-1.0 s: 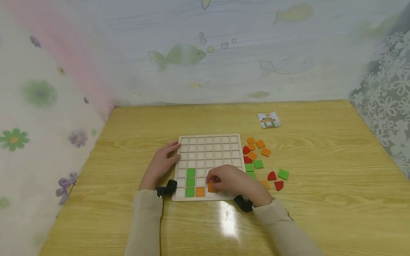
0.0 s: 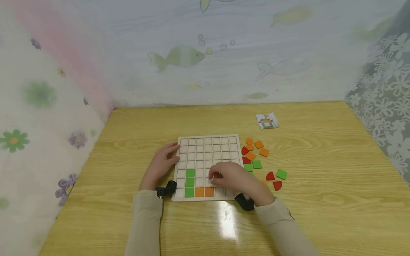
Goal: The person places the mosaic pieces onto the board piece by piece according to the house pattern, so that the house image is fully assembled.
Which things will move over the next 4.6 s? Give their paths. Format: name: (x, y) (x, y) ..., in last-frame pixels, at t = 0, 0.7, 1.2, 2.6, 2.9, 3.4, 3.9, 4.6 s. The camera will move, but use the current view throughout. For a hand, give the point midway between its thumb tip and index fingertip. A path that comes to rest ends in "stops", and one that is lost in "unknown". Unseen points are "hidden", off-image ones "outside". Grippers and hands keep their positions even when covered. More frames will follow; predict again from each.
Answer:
green square tile: (251, 184) (251, 184) (251, 184) (251, 179) (250, 173) (241, 174) (224, 182) (219, 190)
right hand: (209, 181) (236, 176) (249, 188) (247, 181) (248, 174) (237, 173) (221, 180) (216, 187)

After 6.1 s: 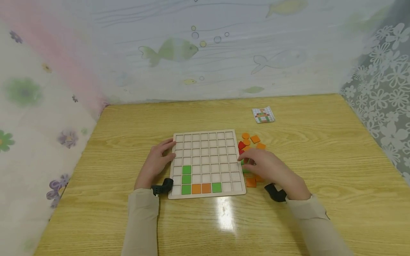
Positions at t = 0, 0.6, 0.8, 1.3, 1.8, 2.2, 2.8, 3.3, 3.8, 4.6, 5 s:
green square tile: (253, 159) (253, 159) (253, 159) (253, 159) (254, 160) (255, 158) (247, 161) (239, 163) (227, 170) (216, 177) (215, 178)
right hand: (239, 165) (251, 159) (252, 159) (249, 161) (250, 160) (251, 158) (244, 158) (236, 161) (223, 169) (214, 174) (214, 177)

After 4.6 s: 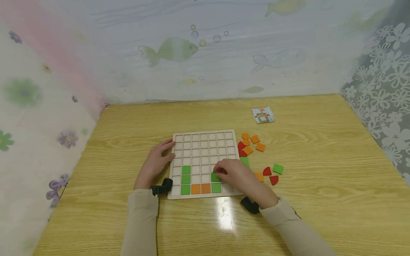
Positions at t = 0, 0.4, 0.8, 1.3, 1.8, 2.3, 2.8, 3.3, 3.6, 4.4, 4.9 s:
green square tile: (245, 161) (245, 161) (245, 161) (245, 161) (245, 161) (245, 161) (245, 161) (245, 161) (241, 158) (240, 157) (240, 154)
right hand: (213, 175) (213, 177) (218, 170) (226, 167) (237, 160) (240, 153) (240, 159) (238, 159) (238, 161) (237, 156) (235, 152)

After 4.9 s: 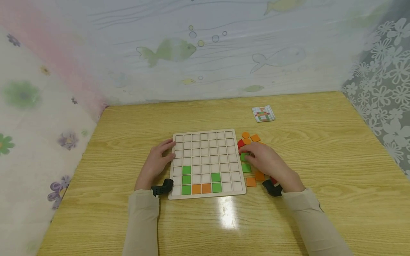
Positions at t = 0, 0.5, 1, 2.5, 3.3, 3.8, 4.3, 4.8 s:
green square tile: (243, 157) (236, 161) (227, 165) (215, 170) stops
right hand: (239, 155) (232, 158) (222, 162) (213, 167) (217, 159) (226, 153) (240, 148) (248, 159)

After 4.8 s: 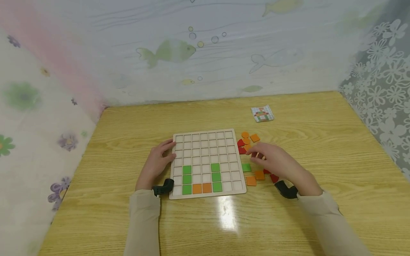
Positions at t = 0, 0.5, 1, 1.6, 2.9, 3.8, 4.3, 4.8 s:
orange square tile: (259, 175) (259, 175) (259, 174) (259, 172) (220, 163) (198, 159) (187, 160) (186, 161)
right hand: (247, 157) (253, 169) (254, 176) (255, 172) (216, 162) (193, 157) (184, 157) (184, 158)

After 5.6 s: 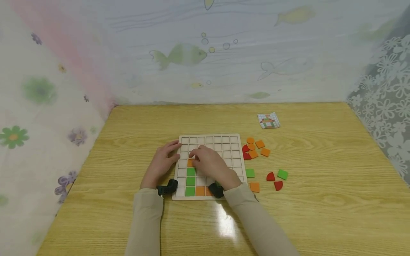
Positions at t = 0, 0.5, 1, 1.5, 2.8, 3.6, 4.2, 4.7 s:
orange square tile: (253, 154) (253, 154) (253, 154) (253, 154) (253, 153) (253, 151) (239, 154) (220, 157)
right hand: (189, 160) (195, 158) (204, 161) (216, 159) (248, 154) (249, 151) (234, 153) (215, 156)

